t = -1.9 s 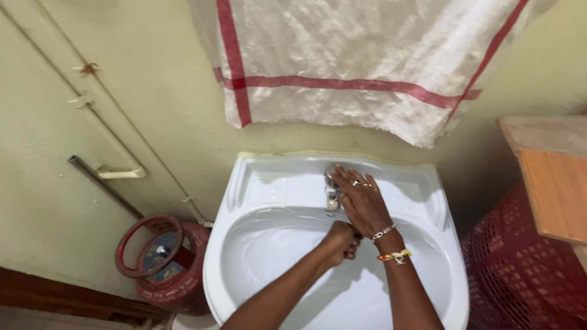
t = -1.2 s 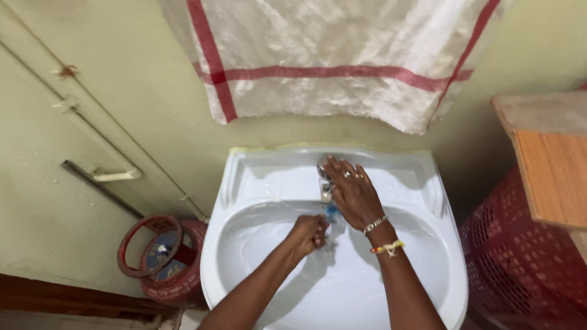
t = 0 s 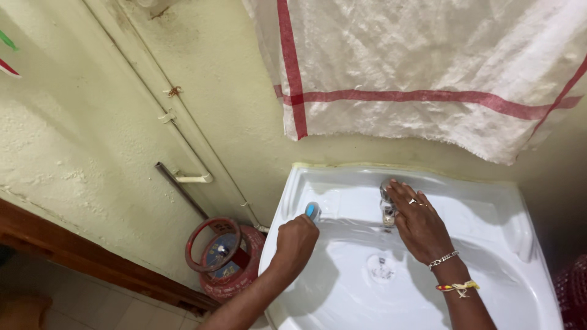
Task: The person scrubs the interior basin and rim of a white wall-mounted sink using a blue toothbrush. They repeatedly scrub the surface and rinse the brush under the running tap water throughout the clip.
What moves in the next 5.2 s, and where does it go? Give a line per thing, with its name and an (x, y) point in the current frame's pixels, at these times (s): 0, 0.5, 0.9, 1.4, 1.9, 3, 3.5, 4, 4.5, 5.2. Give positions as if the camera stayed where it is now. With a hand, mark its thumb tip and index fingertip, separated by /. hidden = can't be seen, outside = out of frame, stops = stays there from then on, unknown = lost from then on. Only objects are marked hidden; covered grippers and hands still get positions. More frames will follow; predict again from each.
blue scrubbing toothbrush: (311, 213) (302, 213) (311, 212) (332, 213) (340, 212) (371, 202) (368, 187) (345, 183) (286, 167) (306, 182)
left hand: (302, 229)/(302, 231) (292, 233)/(290, 236) (303, 231)/(302, 233) (315, 229)/(315, 229) (326, 226)/(324, 227) (366, 223)/(367, 224) (359, 186)/(363, 192) (342, 189)/(342, 189) (286, 174)/(284, 172) (291, 201)/(296, 184)

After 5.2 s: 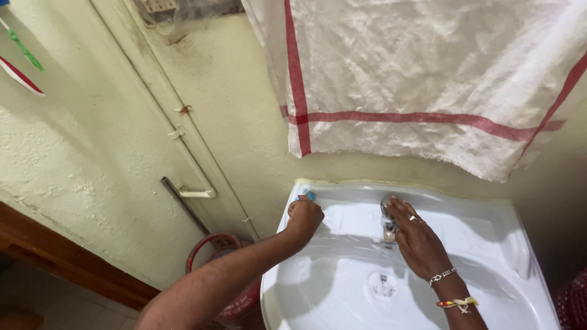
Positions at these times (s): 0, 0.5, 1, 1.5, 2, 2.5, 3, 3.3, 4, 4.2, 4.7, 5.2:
blue scrubbing toothbrush: (309, 197) (314, 201) (339, 212) (317, 212) (344, 209) (359, 208) (373, 211) (347, 229) (333, 228) (351, 236) (329, 235) (312, 207)
left hand: (294, 215)/(300, 199) (312, 218)/(314, 208) (325, 225)/(326, 227) (311, 232)/(312, 234) (332, 223)/(333, 226) (348, 223)/(350, 224) (364, 232)/(366, 233) (334, 248)/(334, 247) (319, 240)/(319, 240) (337, 252)/(337, 248) (317, 253)/(318, 251) (307, 225)/(307, 225)

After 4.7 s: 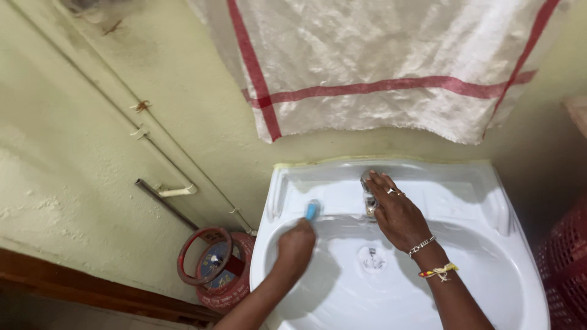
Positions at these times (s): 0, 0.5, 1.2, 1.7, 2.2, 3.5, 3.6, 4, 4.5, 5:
blue scrubbing toothbrush: (311, 213) (292, 187) (357, 172) (295, 188) (292, 198) (345, 217) (357, 222) (394, 232) (389, 198) (422, 182)
left hand: (301, 232)/(302, 231) (290, 205)/(290, 206) (352, 174)/(354, 178) (284, 194)/(285, 196) (283, 218)/(284, 219) (345, 227)/(339, 241) (348, 229)/(352, 249) (375, 248)/(381, 264) (352, 192)/(369, 174) (356, 200)/(371, 178)
right hand: (381, 208)/(369, 178) (383, 207)/(367, 177) (383, 207)/(367, 174) (379, 207)/(367, 174) (380, 210)/(369, 177) (391, 233)/(400, 240) (372, 249)/(379, 265) (389, 244)/(379, 252) (407, 205)/(410, 209) (446, 195)/(436, 180)

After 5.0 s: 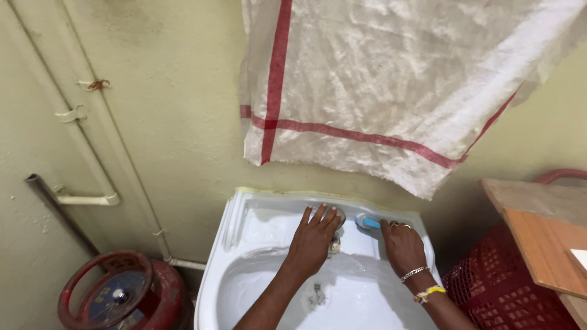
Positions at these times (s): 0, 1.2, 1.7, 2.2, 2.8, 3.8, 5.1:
blue scrubbing toothbrush: (371, 223) (406, 241) (395, 240) (376, 226) (380, 255) hidden outside
left hand: (322, 234)/(338, 215) (325, 232)/(341, 213) (328, 234)/(339, 213) (333, 231)/(338, 211) (331, 232)/(338, 209) (335, 227)/(340, 214) (338, 223)/(338, 211)
right hand: (391, 236)/(383, 223) (418, 243)/(423, 250) (398, 245)/(408, 259) (381, 232)/(390, 241) (389, 266)/(390, 273) (325, 266)/(329, 264) outside

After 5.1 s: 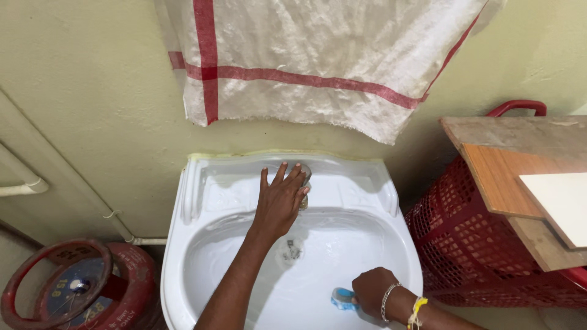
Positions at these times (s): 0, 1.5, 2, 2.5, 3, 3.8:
blue scrubbing toothbrush: (345, 298) (329, 283) (330, 221) (266, 218) (204, 241) (319, 219)
left hand: (305, 186)/(304, 172) (302, 190)/(302, 174) (307, 188)/(302, 172) (326, 192)/(298, 164) (325, 193)/(296, 162) (321, 195)/(302, 172)
right hand: (360, 300)/(375, 298) (340, 284)/(334, 286) (331, 227)/(326, 232) (253, 220)/(253, 229) (206, 256)/(213, 267) (306, 227)/(308, 229)

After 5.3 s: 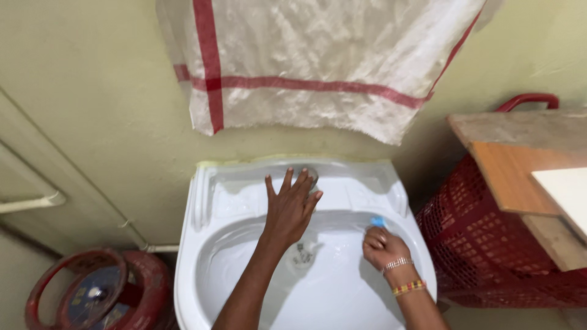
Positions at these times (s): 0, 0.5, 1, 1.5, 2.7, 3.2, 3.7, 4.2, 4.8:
blue scrubbing toothbrush: (377, 224) (354, 227) (248, 244) (318, 305) (354, 297) (283, 315) (309, 232) (338, 232) (341, 313)
right hand: (376, 226)/(382, 231) (370, 237)/(371, 234) (267, 261)/(276, 261) (331, 304)/(342, 303) (357, 297)/(376, 298) (298, 323)/(306, 320) (319, 234)/(315, 232) (350, 238)/(352, 240) (348, 322)/(369, 319)

